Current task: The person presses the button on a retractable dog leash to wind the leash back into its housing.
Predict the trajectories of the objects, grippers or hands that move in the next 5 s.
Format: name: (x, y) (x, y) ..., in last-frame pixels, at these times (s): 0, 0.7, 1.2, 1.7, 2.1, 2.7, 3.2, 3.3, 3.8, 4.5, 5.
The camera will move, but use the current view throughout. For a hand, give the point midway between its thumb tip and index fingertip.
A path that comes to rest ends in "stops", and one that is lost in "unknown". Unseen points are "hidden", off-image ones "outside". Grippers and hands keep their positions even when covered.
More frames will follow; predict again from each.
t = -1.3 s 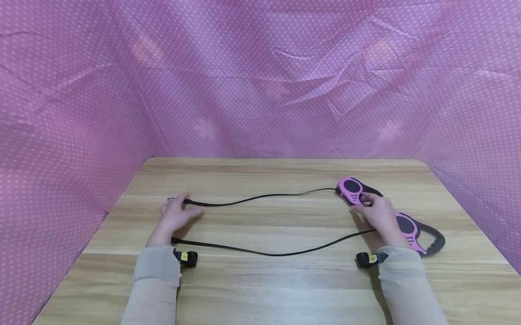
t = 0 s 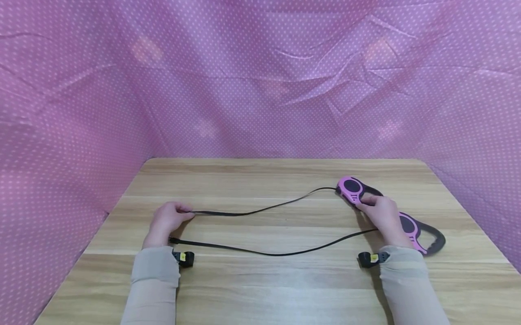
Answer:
left hand: (189, 213) (192, 207) (185, 202) (188, 200) (188, 199) (187, 193) stops
right hand: (353, 202) (348, 208) (346, 209) (349, 201) (349, 202) (358, 199) (363, 197) (364, 198) (366, 196) stops

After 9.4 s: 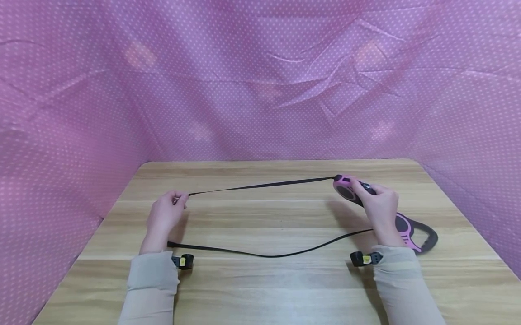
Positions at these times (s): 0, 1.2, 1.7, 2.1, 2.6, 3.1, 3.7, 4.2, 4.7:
pink and black retractable dog leash: (349, 189) (344, 190) (343, 191) (342, 192) (341, 192) (340, 192) (336, 192) stops
left hand: (182, 195) (185, 195) (187, 195) (187, 196) (188, 197) (191, 198) (194, 199) stops
right hand: (354, 192) (350, 192) (349, 192) (346, 194) (345, 194) (343, 194) (340, 193) (336, 192) (335, 192)

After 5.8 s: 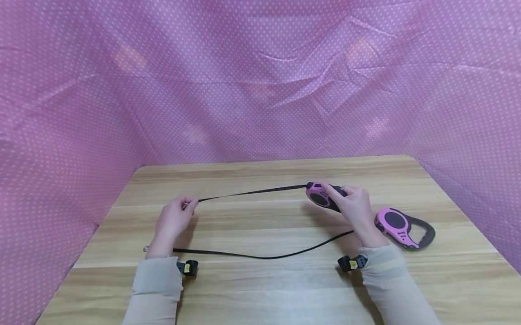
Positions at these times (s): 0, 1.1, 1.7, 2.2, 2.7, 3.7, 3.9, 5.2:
left hand: (193, 201) (194, 202) (195, 201) (196, 201) (198, 201) (202, 201) (203, 202) (209, 202)

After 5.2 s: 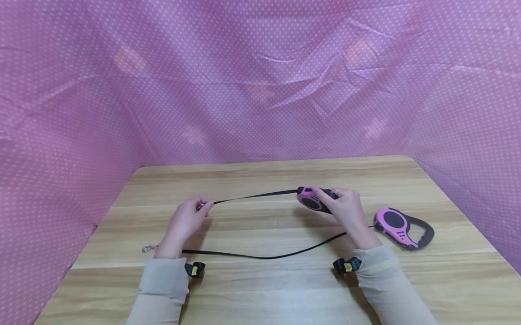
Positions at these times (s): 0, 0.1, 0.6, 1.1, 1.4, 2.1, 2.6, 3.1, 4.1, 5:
left hand: (208, 202) (208, 203) (210, 204) (211, 204) (212, 205) (214, 206) (216, 208) (217, 207) stops

